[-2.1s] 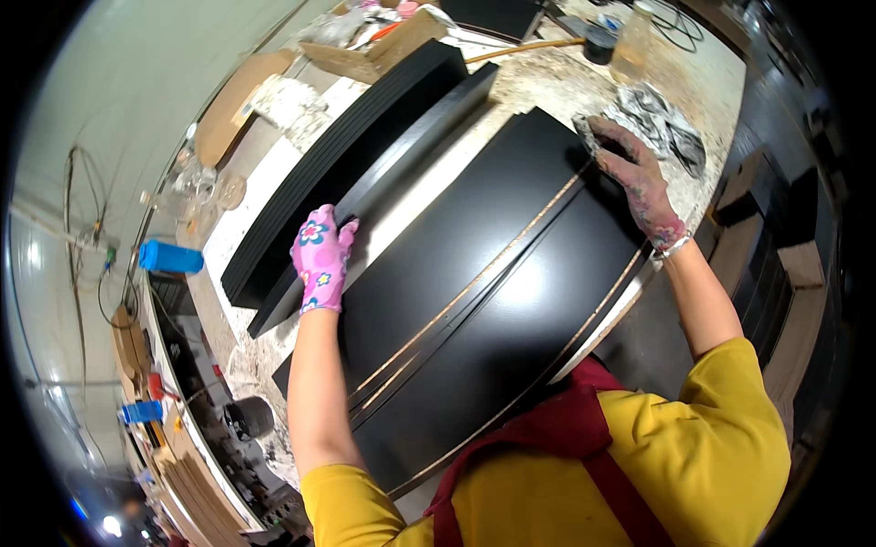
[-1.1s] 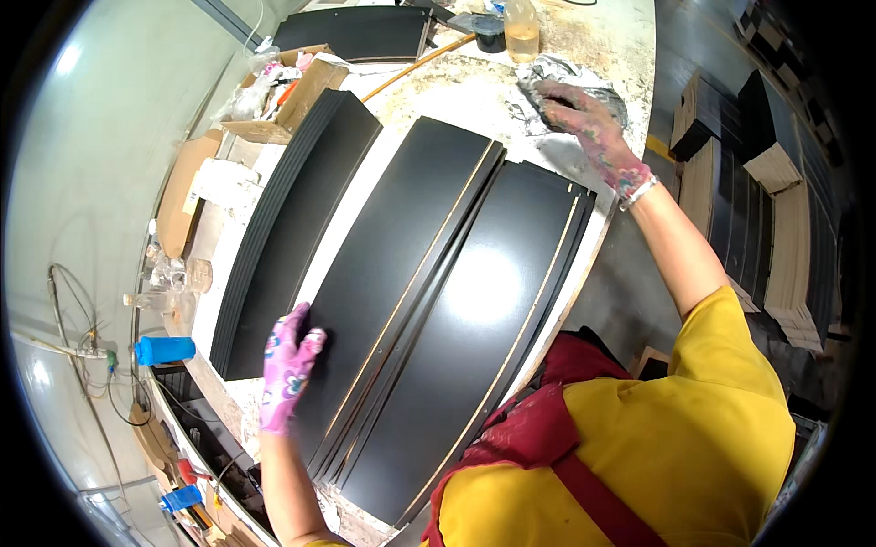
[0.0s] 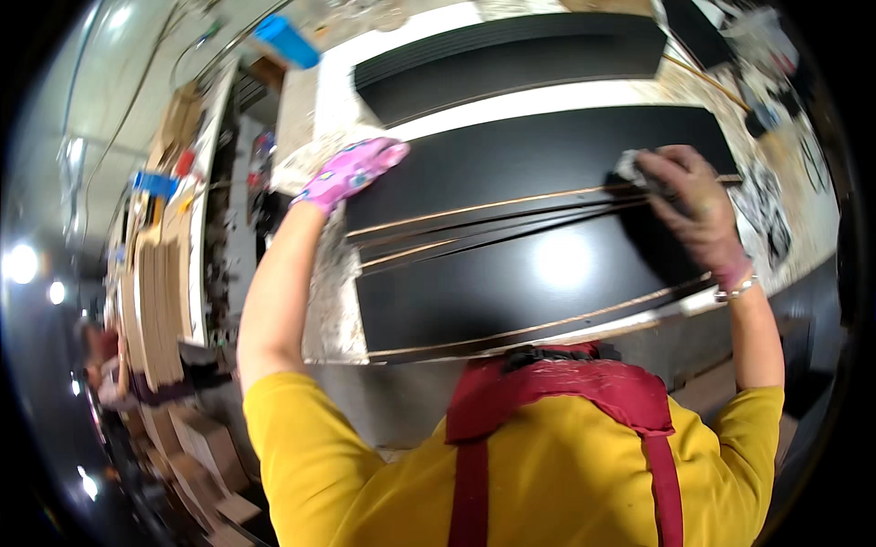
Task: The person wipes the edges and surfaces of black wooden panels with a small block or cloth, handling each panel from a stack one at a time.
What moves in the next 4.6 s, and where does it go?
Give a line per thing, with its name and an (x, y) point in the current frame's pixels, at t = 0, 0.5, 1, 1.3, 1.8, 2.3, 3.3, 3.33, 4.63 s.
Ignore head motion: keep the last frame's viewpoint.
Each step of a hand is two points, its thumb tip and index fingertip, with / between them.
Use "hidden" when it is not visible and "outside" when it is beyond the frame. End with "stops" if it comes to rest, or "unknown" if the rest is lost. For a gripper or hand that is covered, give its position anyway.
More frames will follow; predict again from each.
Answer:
small sanding block: (635, 170) (354, 218) (417, 213) (423, 212) (631, 175) (729, 169) (695, 172) (702, 170) (683, 183)
black wooden panel: (534, 161) (523, 157) (530, 153) (539, 158) (547, 156) (567, 150) (563, 154) (563, 155) (575, 151)
left hand: (403, 153)/(394, 137) (404, 157)/(402, 149) (407, 158)/(402, 144) (457, 142)/(456, 130) (441, 144)/(447, 128) (426, 144)/(440, 128) stops
right hand: (661, 195)/(642, 156) (373, 229)/(356, 220) (438, 217)/(422, 202) (451, 219)/(428, 205) (659, 189)/(634, 170) (744, 182)/(731, 167) (714, 184)/(699, 166) (720, 184)/(705, 166) (685, 213)/(694, 179)

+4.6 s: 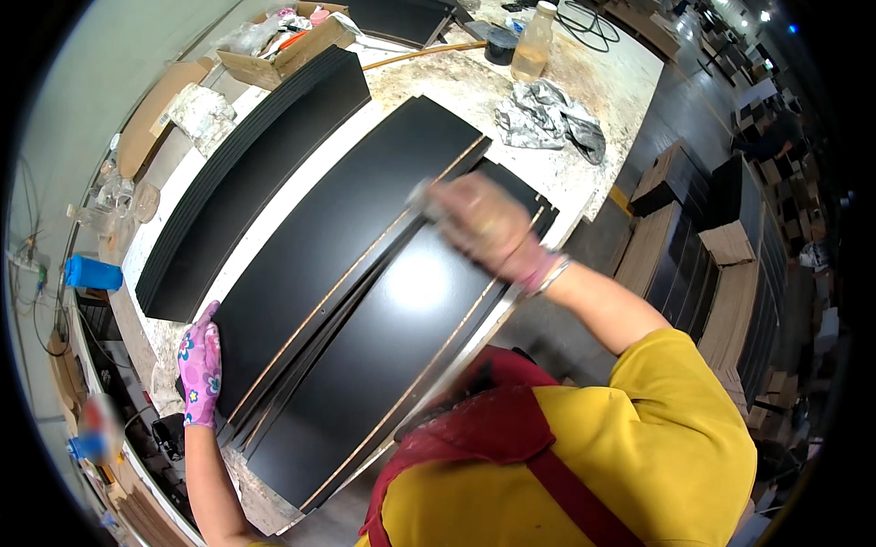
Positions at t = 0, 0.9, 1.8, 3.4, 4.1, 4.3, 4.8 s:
small sanding block: (423, 198) (222, 460) (163, 244) (549, 139) (490, 131) (439, 148) (216, 423)
black wooden panel: (322, 239) (313, 255) (232, 192) (239, 195) stops
left hand: (210, 326)/(213, 306) (203, 342)/(205, 324) (225, 377)/(194, 340) (216, 482)/(212, 455) (258, 292)/(235, 266) (226, 323)/(211, 303) (205, 347)/(208, 346)
right hand: (447, 221)/(431, 187) (237, 446)/(220, 443) (194, 246)/(182, 226) (561, 148)/(547, 132) (499, 134)/(483, 119) (463, 168)/(430, 142) (231, 411)/(211, 418)

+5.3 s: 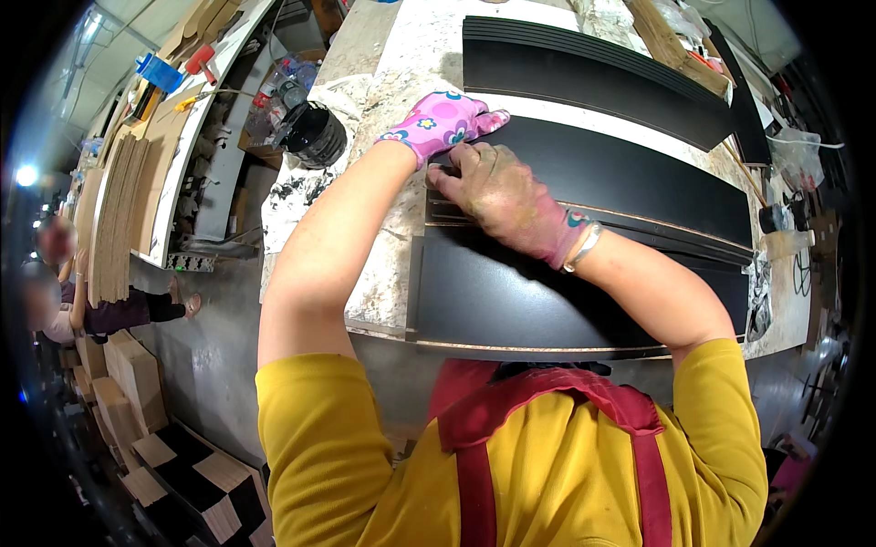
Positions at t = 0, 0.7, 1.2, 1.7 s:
small sanding block: (442, 167) (536, 188) (480, 179) (585, 197)
left hand: (503, 120)/(477, 123) (522, 126)/(509, 113) (546, 133)/(530, 121) (544, 130)/(532, 124)
right hand: (457, 190)/(451, 173) (554, 205)/(536, 181) (496, 196)/(481, 171) (605, 219)/(586, 196)

